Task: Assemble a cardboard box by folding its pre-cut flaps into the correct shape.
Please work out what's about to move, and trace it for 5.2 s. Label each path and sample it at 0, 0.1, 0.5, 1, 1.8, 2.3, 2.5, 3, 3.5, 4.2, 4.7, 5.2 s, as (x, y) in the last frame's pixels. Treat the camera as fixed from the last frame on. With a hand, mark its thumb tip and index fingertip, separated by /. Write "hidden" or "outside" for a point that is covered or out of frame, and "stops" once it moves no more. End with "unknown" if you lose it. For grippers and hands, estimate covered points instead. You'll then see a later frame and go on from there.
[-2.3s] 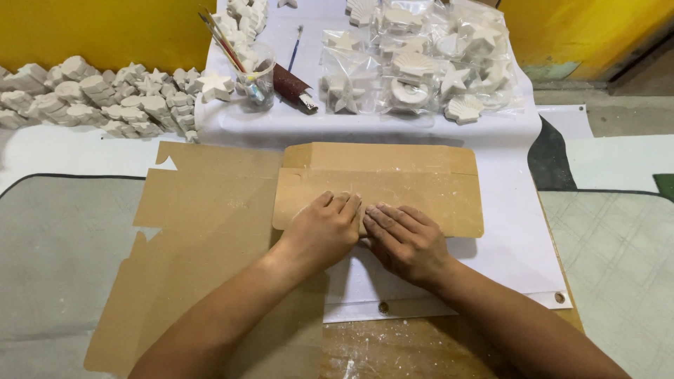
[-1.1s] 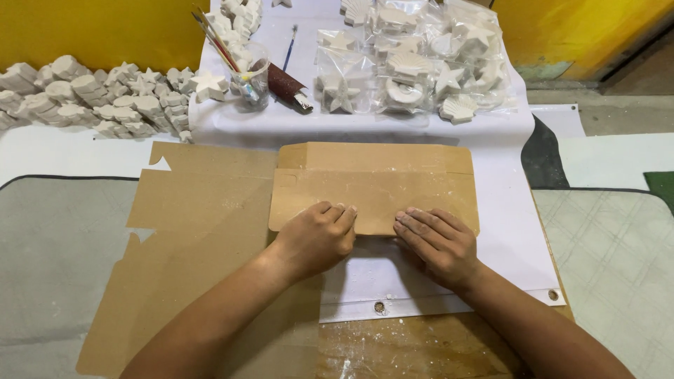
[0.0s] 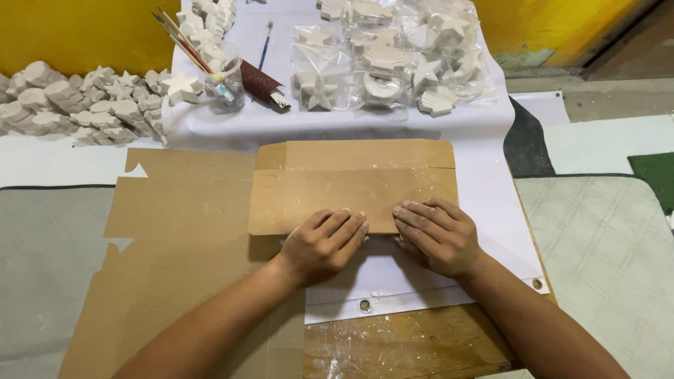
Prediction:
brown cardboard box with lid: (354, 189) (354, 189) (356, 190) (357, 188) (357, 189) (356, 188) (356, 189) (354, 187) (354, 187) (365, 190) (409, 193) (366, 196)
left hand: (362, 233)/(365, 227) (358, 232)/(362, 224) (323, 238)/(320, 211) (320, 234)/(322, 217) (323, 234)/(322, 218) (316, 235)/(317, 219) (311, 235)/(313, 219) (309, 232)/(303, 224) (307, 234)/(295, 227) (290, 214)/(252, 171) (284, 216)/(220, 170) (335, 314)/(330, 210)
right hand: (393, 233)/(395, 223) (395, 231)/(395, 223) (392, 233)/(394, 223) (392, 234)/(396, 224) (403, 229)/(398, 228) (409, 224)/(406, 225) (410, 226)/(413, 225) (411, 224)/(422, 224) (412, 225)/(428, 224) (450, 188)/(451, 159) (480, 259)/(498, 224) (335, 290)/(369, 223)

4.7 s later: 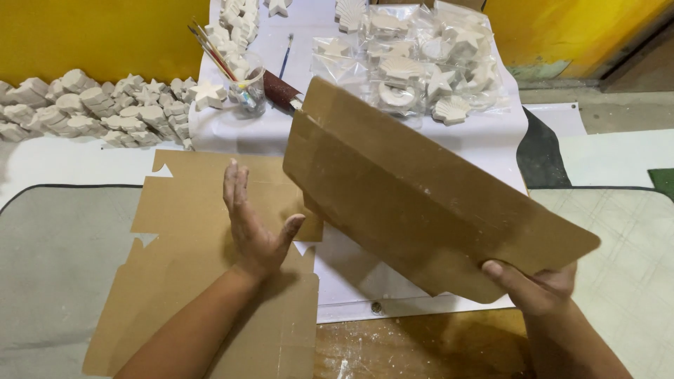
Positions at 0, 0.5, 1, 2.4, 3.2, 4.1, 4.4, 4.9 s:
brown cardboard box with lid: (421, 200) (380, 200) (350, 206) (352, 194) (369, 187) (379, 198) (379, 205) (398, 212)
left hand: (300, 218)/(242, 172) (347, 315)/(345, 214) (299, 217)/(302, 178) (274, 192)/(265, 170) (285, 153)/(287, 151) (295, 155)/(299, 155) (301, 165)/(302, 164) (343, 197)/(334, 183)
right hand: (492, 267)/(511, 233) (349, 289)/(383, 226) (361, 239)/(357, 209) (435, 137)/(475, 111) (306, 123)/(298, 124) (307, 169)/(314, 174) (333, 226)/(320, 211) (368, 225)/(374, 235)

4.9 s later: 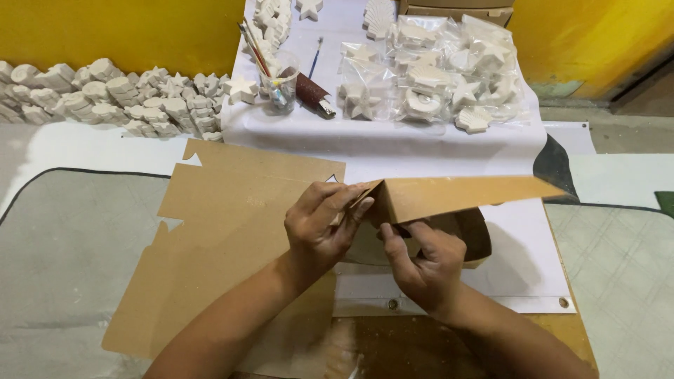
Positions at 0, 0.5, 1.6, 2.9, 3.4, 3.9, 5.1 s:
brown cardboard box with lid: (419, 218) (428, 203) (426, 202) stops
left hand: (367, 200)/(359, 186) (359, 190)/(361, 178) (350, 183)/(355, 177) (364, 195)/(360, 195) (356, 188)/(351, 187) (360, 187)/(346, 190) (347, 186)/(352, 185)
right hand: (388, 229)/(392, 239) (389, 198)/(385, 215) (370, 186)/(365, 198) (382, 195)/(388, 204) (363, 195)/(365, 207) (364, 200)/(364, 208) (363, 194)/(366, 196)

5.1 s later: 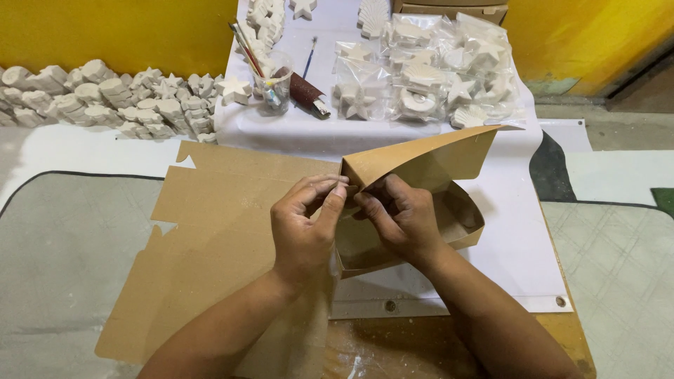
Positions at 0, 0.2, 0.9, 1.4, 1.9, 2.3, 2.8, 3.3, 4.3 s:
brown cardboard box with lid: (417, 203) (417, 204) (417, 200) (418, 203) (422, 210) (421, 210) (424, 213) (424, 211) (435, 215)
left hand: (343, 188)/(347, 186) (344, 187)/(349, 184) (348, 191)/(348, 189) (345, 196)/(346, 181) (344, 199)/(352, 170) (343, 205)/(350, 175) (361, 200)/(344, 171) (347, 196)/(338, 170) (352, 200)/(354, 179)

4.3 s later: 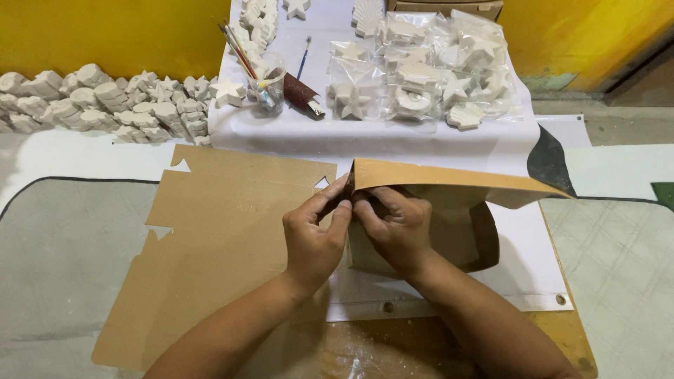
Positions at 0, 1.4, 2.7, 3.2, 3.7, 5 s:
left hand: (346, 200)/(348, 178) (350, 203)/(343, 172) (347, 207)/(350, 173) (352, 201)/(349, 189) stops
right hand: (358, 196)/(362, 194) (358, 197)/(355, 195) (376, 193)/(371, 192) (367, 188)/(361, 205) (374, 196)/(370, 197) (376, 189)/(369, 197)

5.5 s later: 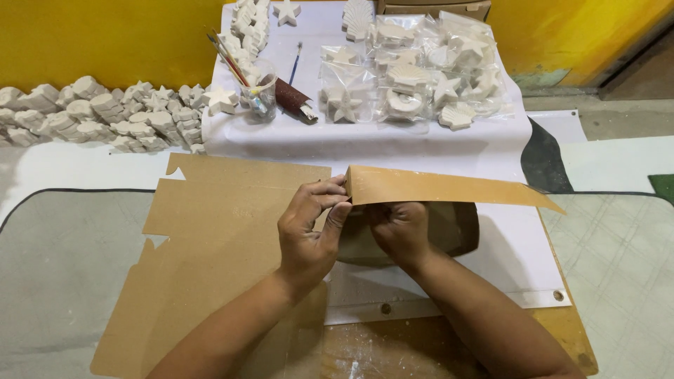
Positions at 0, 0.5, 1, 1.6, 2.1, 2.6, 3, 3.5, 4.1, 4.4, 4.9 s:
brown cardboard box with lid: (419, 213) (410, 202) (416, 208) (399, 201) (381, 194) (389, 212) (373, 251) (363, 255) (385, 257) (375, 261) (379, 259)
left hand: (345, 203)/(348, 203) (345, 201)/(336, 186) (341, 207)/(342, 193) (320, 180)/(308, 155) (293, 175)/(294, 186) (294, 193)/(269, 231) (328, 208)/(306, 162) (344, 167)/(338, 132) (322, 151)/(346, 123) (347, 162)/(366, 154) (359, 170)/(373, 170)
right hand: (367, 192)/(360, 205) (349, 198)/(351, 190) (354, 191)/(354, 188) (364, 208)/(336, 180) (506, 134)/(541, 87) (464, 138)/(466, 139) (420, 148)/(419, 160) (402, 142)/(402, 156) (394, 148)/(389, 149) (386, 155)/(381, 158) (387, 153)/(379, 157)

